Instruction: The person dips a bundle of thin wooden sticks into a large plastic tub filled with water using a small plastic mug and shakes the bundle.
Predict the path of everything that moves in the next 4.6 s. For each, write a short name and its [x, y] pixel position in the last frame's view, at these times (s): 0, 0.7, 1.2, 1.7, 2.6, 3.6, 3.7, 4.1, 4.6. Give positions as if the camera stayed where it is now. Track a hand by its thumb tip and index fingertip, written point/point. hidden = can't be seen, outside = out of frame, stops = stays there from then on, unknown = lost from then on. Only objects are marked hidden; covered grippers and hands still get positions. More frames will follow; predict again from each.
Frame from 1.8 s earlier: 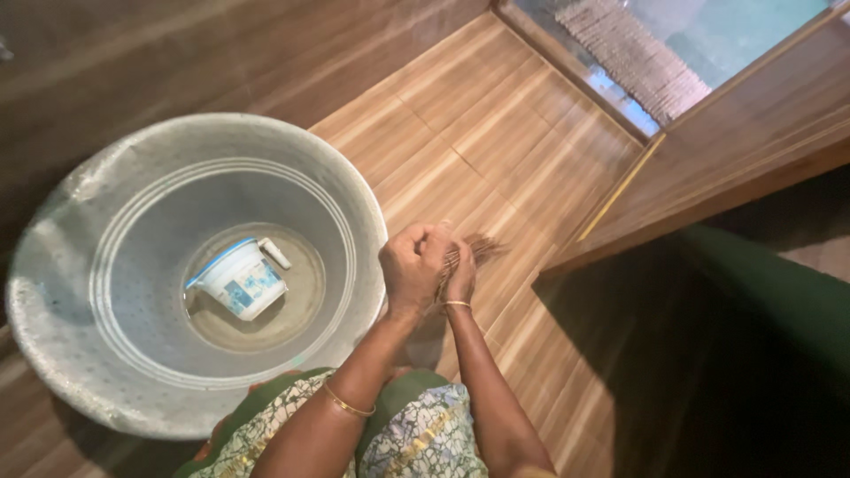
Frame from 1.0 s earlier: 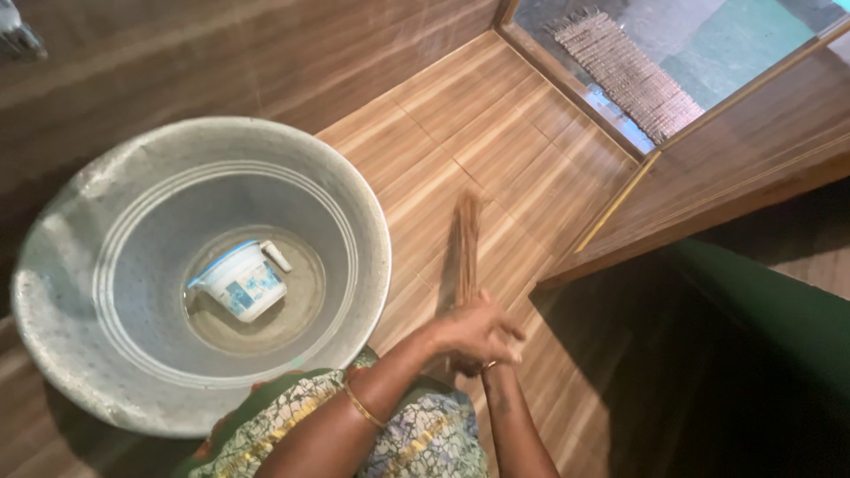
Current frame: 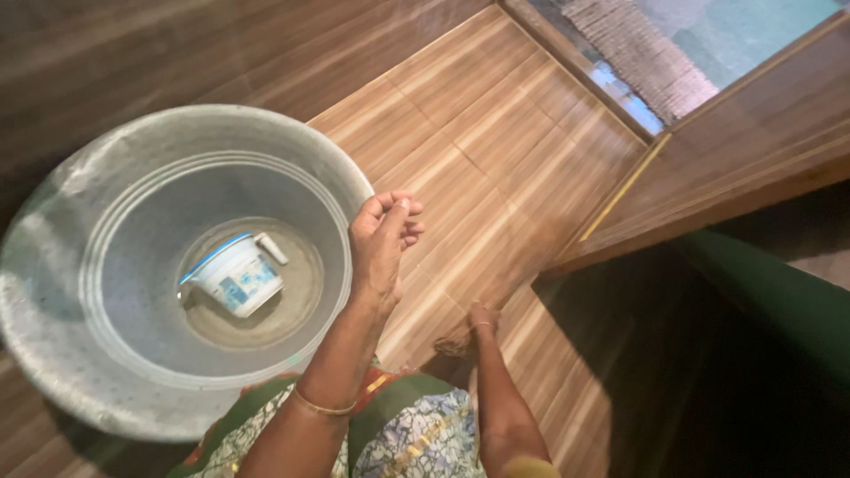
bundle of thin brown sticks (broom): [498, 292] [494, 272] [406, 326] [560, 467] [577, 402] [450, 347] [405, 330] outside [387, 332]
left hand: [404, 201]/[408, 196] [410, 202]/[415, 200] [413, 210]/[417, 207] [417, 220]/[421, 220] [431, 228]/[432, 227] [447, 236]/[447, 233] [448, 235]/[447, 234] [441, 234]/[439, 234] [429, 229]/[429, 230]
right hand: [476, 296]/[495, 309] [469, 271]/[483, 280] [428, 364]/[440, 342] [532, 447]/[546, 454] [575, 380]/[589, 388] [453, 447]/[461, 435] [440, 434]/[452, 413] outside [442, 424]/[451, 402]

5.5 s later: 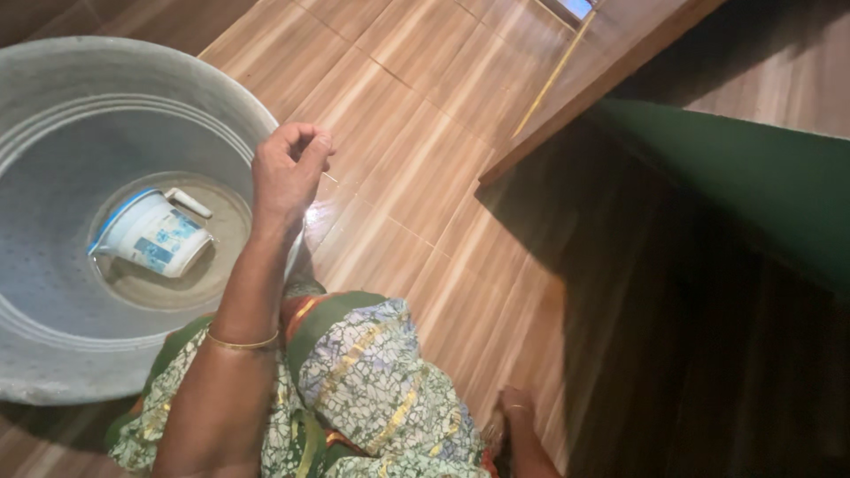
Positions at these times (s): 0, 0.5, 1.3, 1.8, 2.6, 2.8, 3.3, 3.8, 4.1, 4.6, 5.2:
bundle of thin brown sticks (broom): [529, 361] [374, 256] [422, 226] [402, 176] [344, 178] [345, 220] [354, 222] [349, 194] [360, 238] [358, 227] [362, 246]
left hand: [326, 139]/[327, 141] [330, 149]/[333, 151] [343, 148]/[342, 149] [407, 243]/[394, 118] [316, 133]/[292, 105] [294, 131]/[276, 124] [304, 144]/[281, 136] [304, 154]/[277, 142] [319, 144]/[292, 134] [310, 156]/[288, 152] [281, 143]/[289, 159]
right hand: [503, 377]/[506, 389] [414, 342]/[425, 321] [416, 262]/[432, 257] [430, 154]/[392, 148] [348, 202]/[362, 177] [358, 256]/[368, 233] [354, 236]/[365, 223] [362, 206]/[366, 192] [370, 260]/[374, 241] [375, 245]/[379, 233] [375, 256]/[381, 245]

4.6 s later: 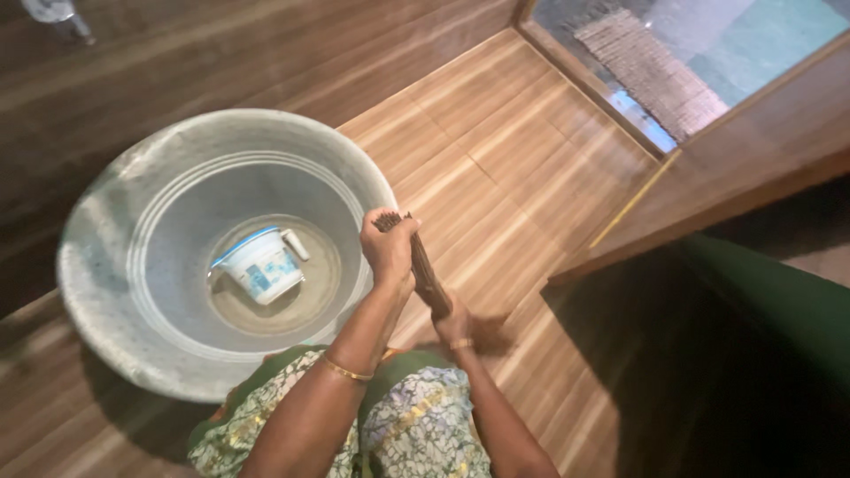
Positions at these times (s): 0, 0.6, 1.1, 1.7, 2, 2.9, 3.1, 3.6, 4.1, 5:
bundle of thin brown sticks (broom): [430, 287] [429, 305] [444, 272] [435, 267] [422, 293] [427, 237] [427, 226] [422, 278] [429, 249] [385, 197]
left hand: [415, 221]/[397, 214] [396, 207]/[396, 219] [411, 199]/[410, 205] [400, 185]/[402, 197] [392, 186]/[391, 199] [366, 177]/[381, 192] [351, 174]/[371, 192] [370, 179]/[382, 190] [375, 198]/[395, 218] [331, 171]/[364, 181]
right hand: [435, 306]/[442, 296] [433, 316]/[440, 308] [440, 271]/[449, 265] [428, 275]/[440, 264] [413, 318]/[426, 294] [437, 259]/[452, 244] [440, 235]/[451, 215] [419, 303]/[435, 289] [430, 255]/[435, 242] [331, 278]/[319, 260]

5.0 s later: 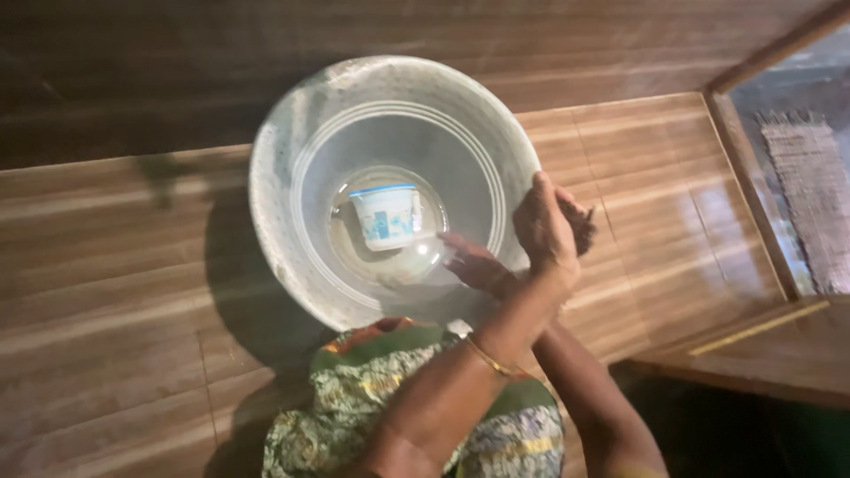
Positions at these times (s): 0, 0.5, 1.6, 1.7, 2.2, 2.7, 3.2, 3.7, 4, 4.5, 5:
bundle of thin brown sticks (broom): [579, 230] [577, 220] [578, 236] [576, 237] [580, 249] [580, 251] [582, 258] [650, 262] [654, 289] [634, 273] [579, 252]
white plastic mug with blue rim: [386, 216] [377, 218] [393, 240] [397, 240] [395, 239] [434, 216] [445, 220] [551, 243] [571, 224] [483, 247] [480, 226]
left hand: [538, 180]/[565, 204] [541, 164]/[572, 195] [547, 174]/[573, 208] [546, 177]/[571, 209] [552, 185]/[577, 216] [554, 188]/[577, 216] [554, 179]/[578, 210] [646, 198]/[657, 212] [663, 234]/[661, 242] [614, 191]/[625, 216] [583, 171]/[596, 193]
right hand: [445, 264]/[443, 243] [399, 213]/[393, 192] [430, 231]/[431, 224] [428, 233]/[435, 228] [422, 241]/[418, 231] [451, 229]/[466, 217] [438, 220]/[430, 207] [537, 239]/[547, 222] [544, 253]/[559, 237] [464, 254]/[459, 222] [556, 291]/[604, 255]

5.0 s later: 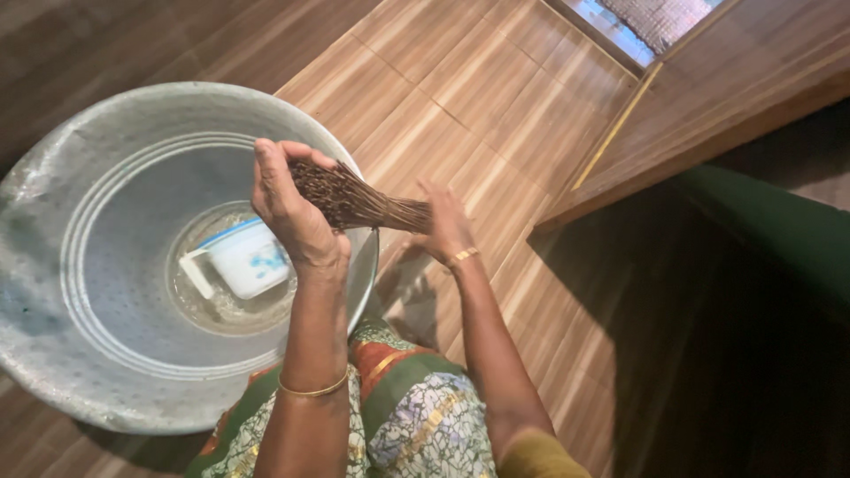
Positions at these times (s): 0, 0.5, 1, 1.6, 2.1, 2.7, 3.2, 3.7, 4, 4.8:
bundle of thin brown sticks (broom): [369, 206] [397, 277] [380, 247] [395, 225] [438, 251] [435, 214] [452, 244] [471, 282] [423, 272] [406, 295]
left hand: [256, 148]/[301, 156] [336, 168]/[340, 179] [292, 161]/[308, 179] [316, 175]/[332, 192] [378, 181]/[387, 186] [346, 180]/[370, 196] [413, 196]/[427, 208] [366, 171]/[378, 184] [356, 168]/[367, 180] [365, 166]/[376, 175]
right hand: [404, 240]/[418, 180] [404, 301]/[412, 285] [390, 264]/[397, 249] [407, 227]/[410, 219] [438, 255]/[443, 249] [455, 248]/[431, 238] [447, 263]/[458, 239] [471, 347]/[471, 324] [430, 324]/[423, 311] [387, 273]/[385, 262]

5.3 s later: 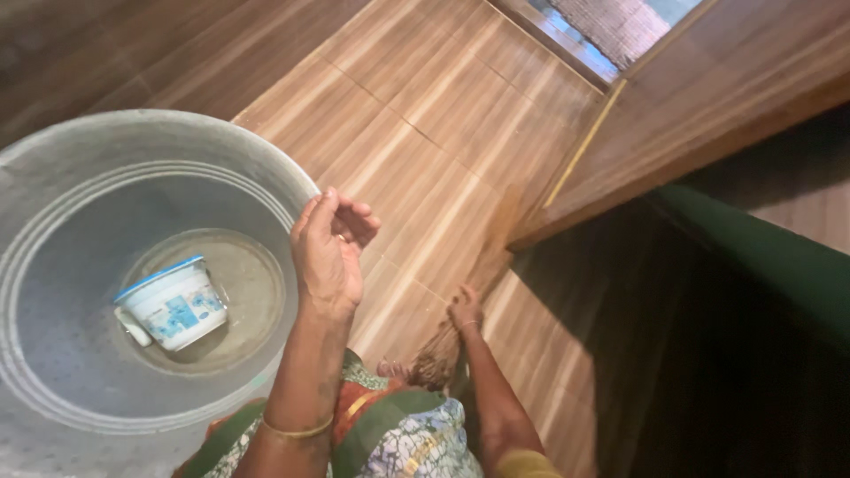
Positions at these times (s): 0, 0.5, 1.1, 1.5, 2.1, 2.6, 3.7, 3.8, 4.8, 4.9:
bundle of thin brown sticks (broom): [471, 295] [520, 385] [535, 348] [478, 344] [460, 273] [433, 256] [469, 327] [471, 328] [359, 218] [367, 223]
left hand: [328, 193]/[341, 202] [325, 200]/[337, 209] [329, 200]/[338, 210] [328, 199]/[338, 208] [320, 199]/[333, 206] [315, 192]/[327, 201] [332, 190]/[341, 194] [338, 193]/[346, 193] [395, 243]/[359, 209] [393, 249]/[363, 210]
right hand: [451, 307]/[458, 284] [509, 387]/[507, 370] [523, 344]/[525, 319] [467, 394]/[462, 376] [430, 300]/[432, 277] [412, 268]/[412, 250] [478, 380]/[468, 345] [474, 367]/[469, 330] [371, 246]/[375, 200] [361, 249]/[365, 227]

